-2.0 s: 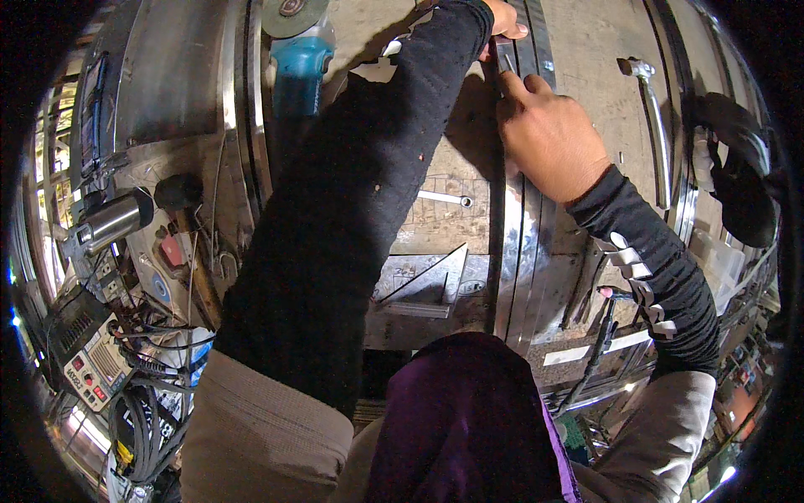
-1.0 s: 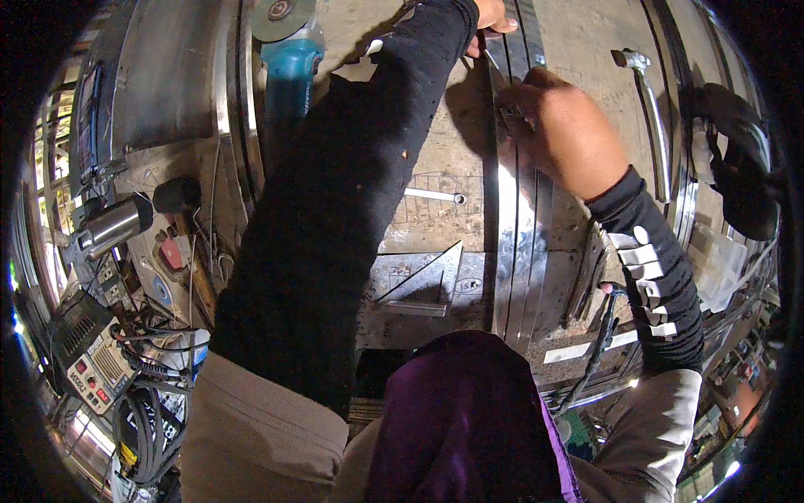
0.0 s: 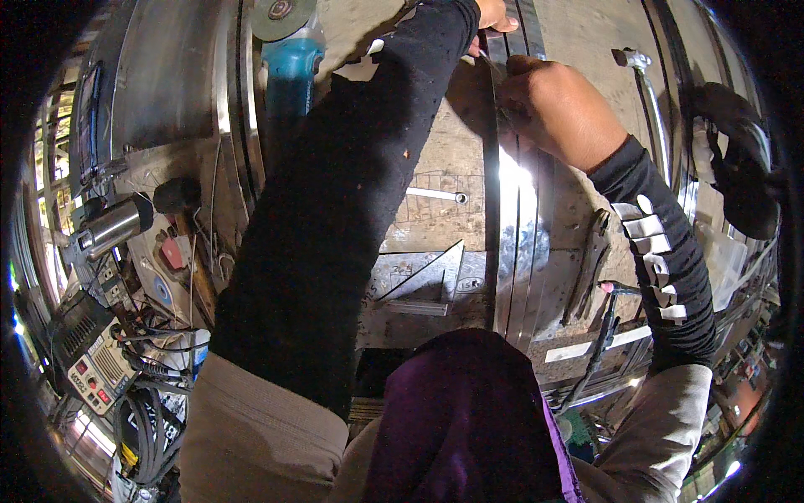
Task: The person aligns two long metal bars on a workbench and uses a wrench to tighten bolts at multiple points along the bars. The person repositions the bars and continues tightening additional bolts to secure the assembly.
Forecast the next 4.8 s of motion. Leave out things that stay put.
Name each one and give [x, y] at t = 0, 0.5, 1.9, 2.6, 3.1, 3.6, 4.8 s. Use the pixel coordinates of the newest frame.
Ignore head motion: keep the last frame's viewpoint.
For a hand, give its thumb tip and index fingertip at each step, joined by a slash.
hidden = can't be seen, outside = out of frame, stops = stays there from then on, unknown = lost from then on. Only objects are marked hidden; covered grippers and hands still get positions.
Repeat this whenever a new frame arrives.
small steel latch with rod handle: [491, 63] [492, 65] hidden hidden hidden [511, 107] [511, 107]
left hand: [515, 25]/[492, 35] [512, 27]/[493, 36] [512, 25]/[491, 36] [510, 25]/[489, 37] [508, 23]/[490, 35] [509, 26]/[489, 34] [400, 390]/[390, 390]
right hand: [528, 115]/[518, 102] [521, 112]/[514, 100] [511, 120]/[501, 91] [514, 114]/[511, 93] [514, 113]/[508, 90] [553, 152]/[559, 130] [449, 306]/[445, 286]

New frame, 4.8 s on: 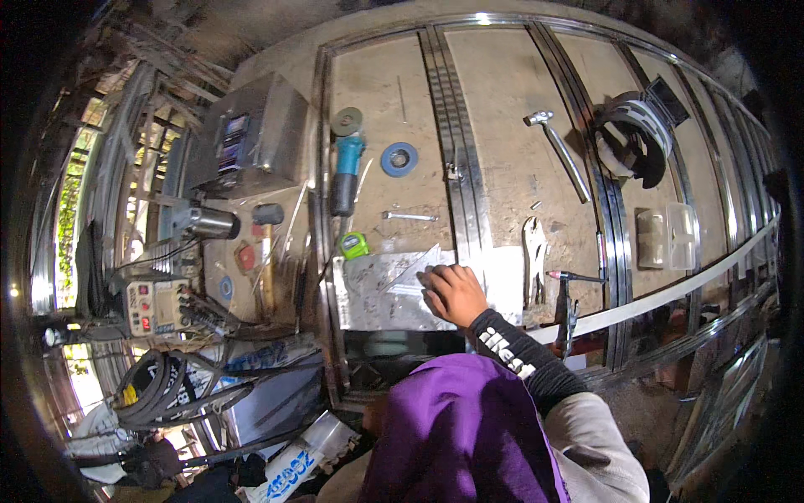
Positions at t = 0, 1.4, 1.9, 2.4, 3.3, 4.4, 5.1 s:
silver combination wrench: [410, 215] [410, 215] [410, 215] [410, 215] [410, 215] [535, 224] [426, 142]
small steel latch with rod handle: [454, 169] [464, 159] [464, 154] [466, 155] [453, 165] stops
left hand: [404, 392]/[396, 397] [468, 470]/[465, 468] [475, 466]/[474, 463] [473, 467]/[471, 464] [423, 449]/[426, 455] [470, 201]/[435, 197] [488, 199]/[459, 195]
right hand: [435, 293]/[430, 275] [469, 138]/[475, 143] [471, 134]/[478, 137] [471, 135]/[477, 135] [453, 271]/[445, 259] [532, 232]/[534, 229] [412, 137]/[425, 138]

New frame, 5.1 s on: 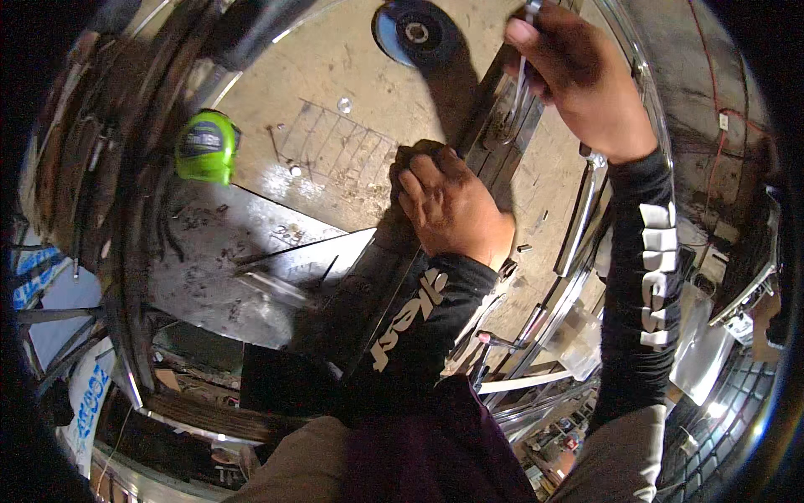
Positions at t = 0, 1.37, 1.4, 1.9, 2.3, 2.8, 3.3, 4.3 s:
silver combination wrench: [523, 65] [511, 78] [507, 67] [468, 103] [484, 85] [474, 98] [486, 80] hidden
left hand: [473, 195]/[438, 158] [469, 187]/[433, 163] [470, 188]/[434, 163] [471, 155]/[436, 154] [468, 137]/[437, 153] [465, 143]/[435, 157] stops
right hand: [510, 33]/[512, 53] [504, 19]/[512, 31] [495, 24]/[504, 29] [433, 65]/[443, 49] [457, 31]/[475, 41] [442, 61]/[453, 47] [469, 32]/[483, 40] [420, 81]/[418, 68]

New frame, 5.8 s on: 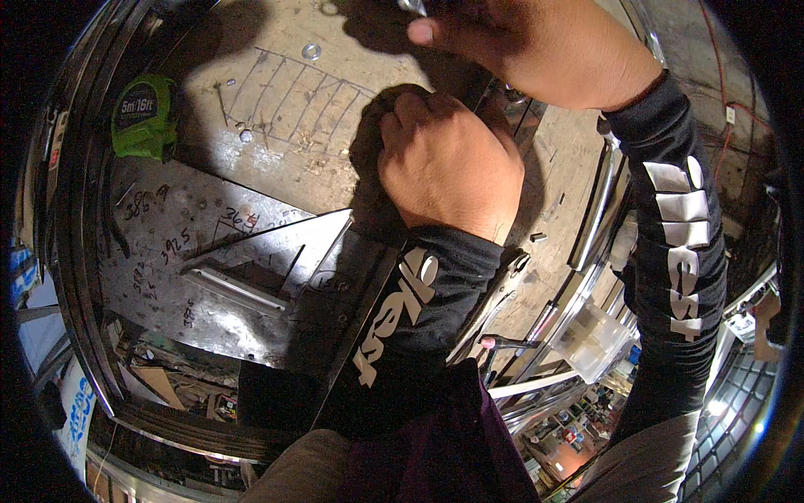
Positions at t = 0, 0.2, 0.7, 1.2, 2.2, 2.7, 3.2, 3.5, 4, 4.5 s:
silver combination wrench: [417, 8] [398, 75] [519, 19] [513, 24] [494, 38] [499, 42] [502, 45] [495, 29] [498, 35] [499, 39]
left hand: [469, 125]/[439, 124] [468, 120]/[435, 124] [482, 100]/[436, 123] [470, 110]/[429, 121] [470, 105]/[429, 121] [466, 108]/[427, 121] [471, 105]/[433, 121] [478, 110]/[435, 123] [480, 118]/[433, 120] [482, 117]/[434, 122]
right hand: [426, 42]/[419, 29] [422, 85]/[439, 77] outside/[540, 13] [439, 17]/[446, 7] outside [429, 19]/[434, 13] outside outside [425, 22]/[414, 1] outside

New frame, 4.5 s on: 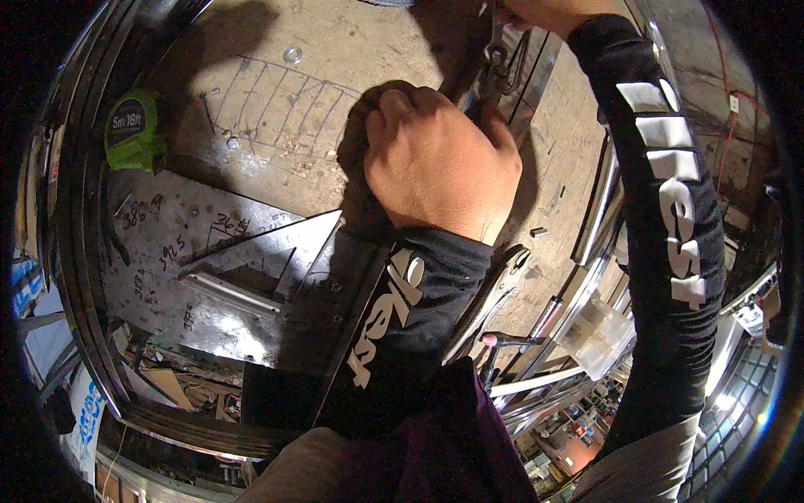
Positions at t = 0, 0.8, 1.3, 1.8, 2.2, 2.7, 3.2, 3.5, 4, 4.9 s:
silver combination wrench: [495, 31] [490, 31] [484, 31] [489, 26] [493, 23] [489, 22] [485, 22] [499, 22] [516, 23] [499, 34]
right hand: outside outside outside outside outside outside outside [422, 18]/outside outside outside

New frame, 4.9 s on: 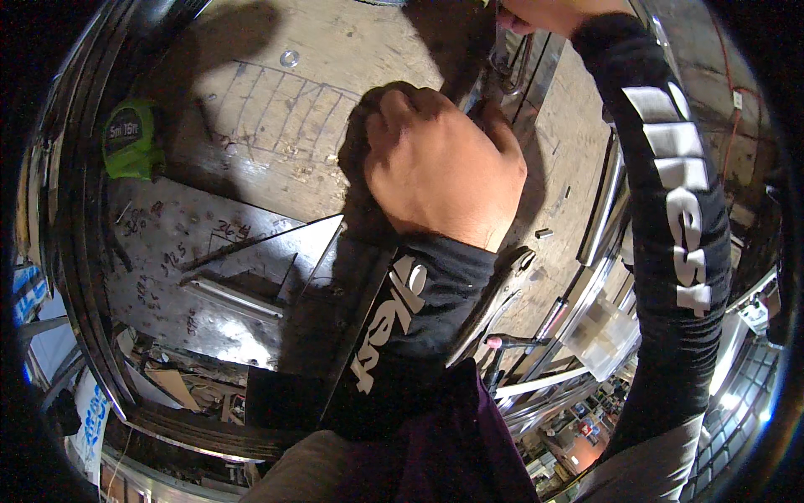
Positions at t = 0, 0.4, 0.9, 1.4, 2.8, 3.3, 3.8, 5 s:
right hand: outside outside [428, 5]/outside outside outside [413, 17]/outside outside outside

